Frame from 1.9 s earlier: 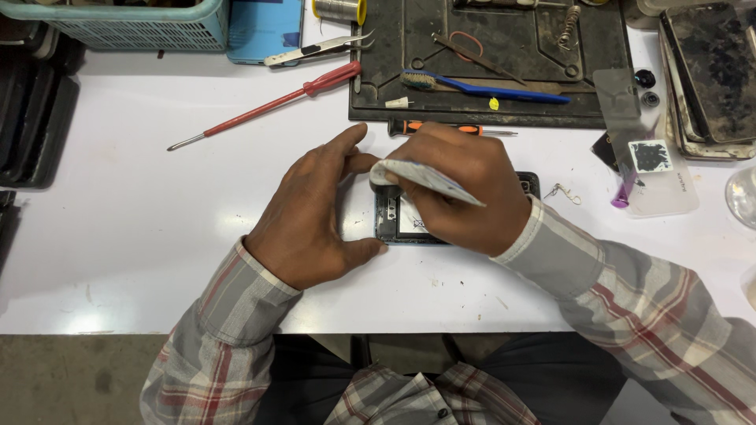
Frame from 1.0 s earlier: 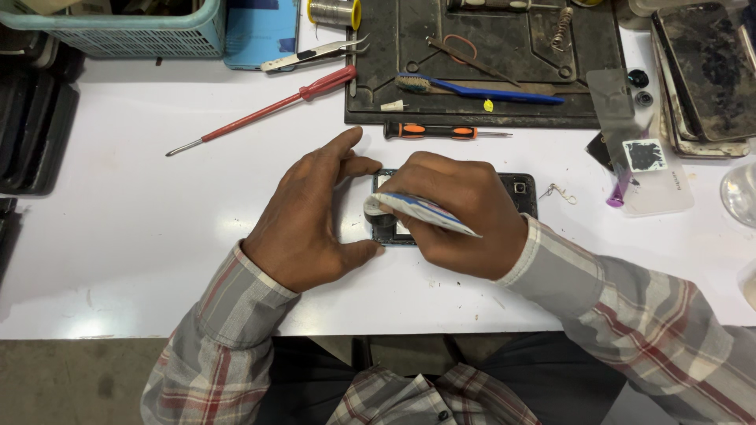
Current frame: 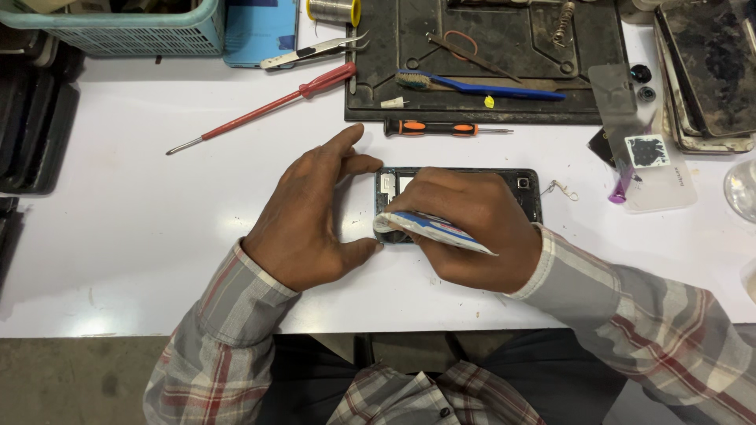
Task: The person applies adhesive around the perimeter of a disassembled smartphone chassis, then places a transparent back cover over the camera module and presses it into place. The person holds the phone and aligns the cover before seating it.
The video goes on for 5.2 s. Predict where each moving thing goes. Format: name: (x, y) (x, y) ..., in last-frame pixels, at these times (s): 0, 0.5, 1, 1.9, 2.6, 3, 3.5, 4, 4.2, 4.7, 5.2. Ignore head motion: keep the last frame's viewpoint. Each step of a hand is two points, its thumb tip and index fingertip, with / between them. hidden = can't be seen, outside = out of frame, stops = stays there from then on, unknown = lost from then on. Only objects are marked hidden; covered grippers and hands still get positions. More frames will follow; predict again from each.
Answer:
white and blue adhesive tube: (430, 229) (440, 233) (464, 234) (489, 237) (477, 239) (513, 237) (525, 238) (527, 241) (529, 242) (536, 246) (547, 245)
right hand: (413, 230)/(390, 214) (419, 236)/(398, 215) (437, 233)/(419, 216) (460, 233)/(443, 219) (456, 236)/(434, 219) (481, 232)/(466, 220) (491, 232)/(477, 221) (496, 233)/(482, 218) (497, 234)/(483, 219) (504, 235)/(492, 218) (513, 233)/(500, 216)

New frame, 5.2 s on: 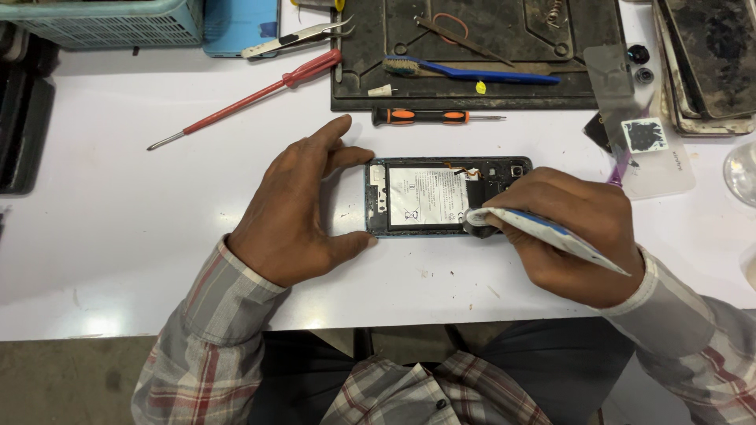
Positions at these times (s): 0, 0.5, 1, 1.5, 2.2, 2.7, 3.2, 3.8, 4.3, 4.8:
white and blue adhesive tube: (542, 234) (548, 233) (552, 236) (574, 206) (574, 147) (504, 146) (432, 166) (449, 116) (447, 128) (436, 135)
left hand: (364, 244)/(343, 119) (362, 243)/(341, 119) (362, 243)/(341, 120) (362, 242)/(341, 119) (360, 196)/(342, 122) (440, 190)/(437, 135) (387, 140)/(395, 105) (433, 173)/(422, 186) (433, 171)/(425, 194) (426, 167)/(418, 183)
right hand: (508, 222)/(495, 206) (511, 224)/(498, 208) (512, 220)/(504, 207) (513, 202)/(511, 192) (555, 150)/(526, 148) (484, 149)/(456, 143) (493, 178)/(472, 179) (448, 177)/(442, 187) (449, 170)/(444, 179) (449, 174)/(443, 179)

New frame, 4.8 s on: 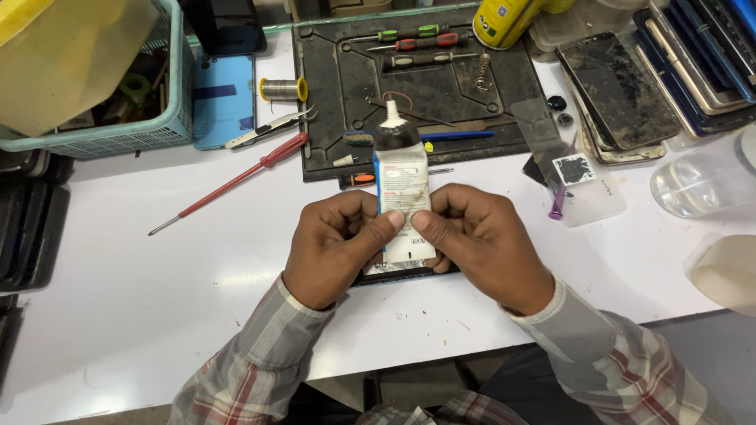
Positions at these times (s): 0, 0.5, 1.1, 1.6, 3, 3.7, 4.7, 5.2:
white and blue adhesive tube: (403, 189) (410, 199) (409, 208) (412, 213) (474, 129) stops
open smartphone chassis: (402, 266) (402, 266) (402, 266) (402, 266) (416, 242) (418, 242) (407, 259) (423, 255)
transparent phone back cover: (567, 162) (567, 162) (567, 162) (567, 162) (563, 159) (564, 175) (478, 181) (399, 145)
blue-rimmed camera lens ring: (556, 104) (556, 104) (556, 104) (556, 104) (556, 104) (545, 105) (454, 114) (356, 100)
left hand: (398, 217)/(394, 232) (400, 226)/(396, 242) (403, 227)/(403, 235) (406, 232)/(404, 240) (400, 294)/(390, 193) (394, 288)/(391, 200) (429, 306)/(368, 245) (461, 348)/(422, 321)
right hand: (420, 221)/(417, 225) (424, 219)/(420, 225) (421, 227)/(426, 239) (426, 221)/(427, 232) (549, 197)/(604, 173) (558, 228)/(604, 198) (519, 218)/(467, 206) (445, 158)/(407, 167)

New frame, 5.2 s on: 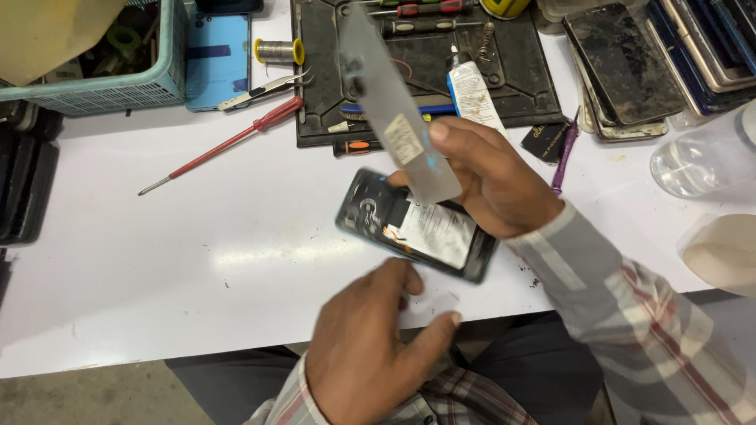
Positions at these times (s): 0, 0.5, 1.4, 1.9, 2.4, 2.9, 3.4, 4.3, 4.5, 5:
transparent phone back cover: (396, 109) (554, 122) (548, 106) (504, 153) (480, 188) (456, 178) (459, 181) (458, 189) stops
blue-rimmed camera lens ring: (354, 65) (501, 66) (500, 52) (426, 124) (400, 166) (385, 175) (387, 183) (391, 190) (389, 188) (383, 191)
left hand: (450, 320)/(413, 294) (358, 272)/(331, 241) (329, 271)/(307, 242) (346, 219)/(326, 187) (374, 152)/(386, 154) (370, 161)/(377, 167) (368, 166)/(375, 174) (373, 186)/(380, 165) (372, 186)/(375, 162) (379, 194)/(371, 169)
right hand: (443, 130)/(404, 140) (626, 170)/(551, 151) (602, 134)/(538, 126) (598, 174)/(505, 182) (577, 185)/(487, 204) (586, 179)/(538, 174) (488, 248)/(522, 174) (495, 255)/(530, 186) stops

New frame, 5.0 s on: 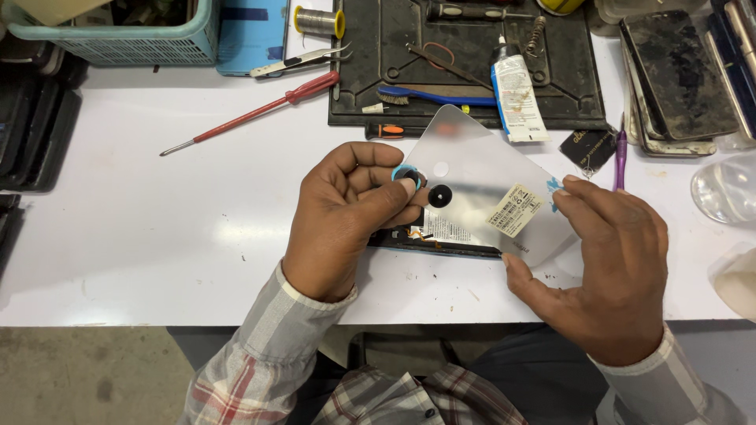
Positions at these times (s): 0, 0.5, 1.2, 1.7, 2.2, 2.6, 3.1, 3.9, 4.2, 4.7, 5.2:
transparent phone back cover: (490, 191) (490, 190) (472, 195) (454, 206) (461, 202) (511, 141) (499, 133) stops
blue-rimmed camera lens ring: (408, 179) (414, 181) (394, 193) (380, 211) (385, 216) (388, 221) (389, 217) (410, 211) (412, 207) (410, 203) (406, 215)
left hand: (402, 182)/(396, 156) (403, 181)/(401, 157) (375, 183)/(379, 167) (357, 205)/(369, 193) (354, 208)/(368, 192) (387, 232)/(382, 196) (390, 223)/(386, 211) (414, 208)/(398, 190) (409, 196)/(400, 185) (403, 197)/(405, 180) (363, 189)/(356, 155)
right hand: (513, 256)/(562, 196) (512, 254)/(563, 194) (511, 257)/(547, 177) (506, 261)/(518, 173) (515, 257)/(528, 169) (543, 204)/(578, 132) (530, 181)/(563, 128) (436, 230)/(419, 185) (434, 226)/(428, 185) (427, 221)/(430, 180) (430, 231)/(422, 196)

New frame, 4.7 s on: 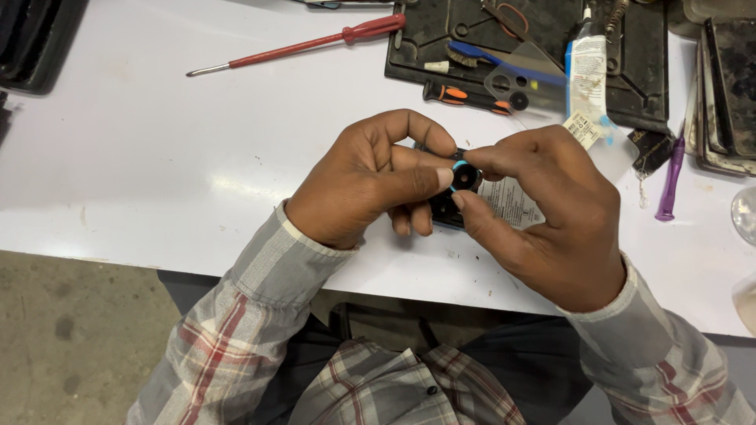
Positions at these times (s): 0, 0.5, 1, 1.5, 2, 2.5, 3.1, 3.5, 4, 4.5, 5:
transparent phone back cover: (562, 114) (562, 114) (562, 114) (562, 114) (562, 114) (562, 114) (562, 114) (556, 121) (607, 145) (557, 213) (559, 212)
blue-rimmed camera lens ring: (464, 177) (448, 189) (428, 198) (425, 202) (425, 202) (424, 202) (415, 202) (415, 202) (415, 202) hidden hidden
left hand: (446, 170)/(445, 153) (393, 155)/(393, 117) (415, 186)/(419, 135) (411, 186)/(418, 138) (412, 191)/(416, 141) (418, 194)/(414, 142) (406, 200)/(404, 147) (402, 191)/(394, 149) (429, 152)/(416, 93) (526, 168)/(525, 145) (501, 163)/(505, 125)
right hand: (463, 199)/(478, 156) (459, 211)/(459, 172) (440, 220)/(438, 183) (455, 224)/(445, 191) (461, 228)/(434, 205) (461, 230)/(433, 206) (537, 163)/(560, 112) (546, 167)/(595, 99) (649, 182)/(580, 160) (635, 215)/(523, 228) (642, 228)/(534, 222)

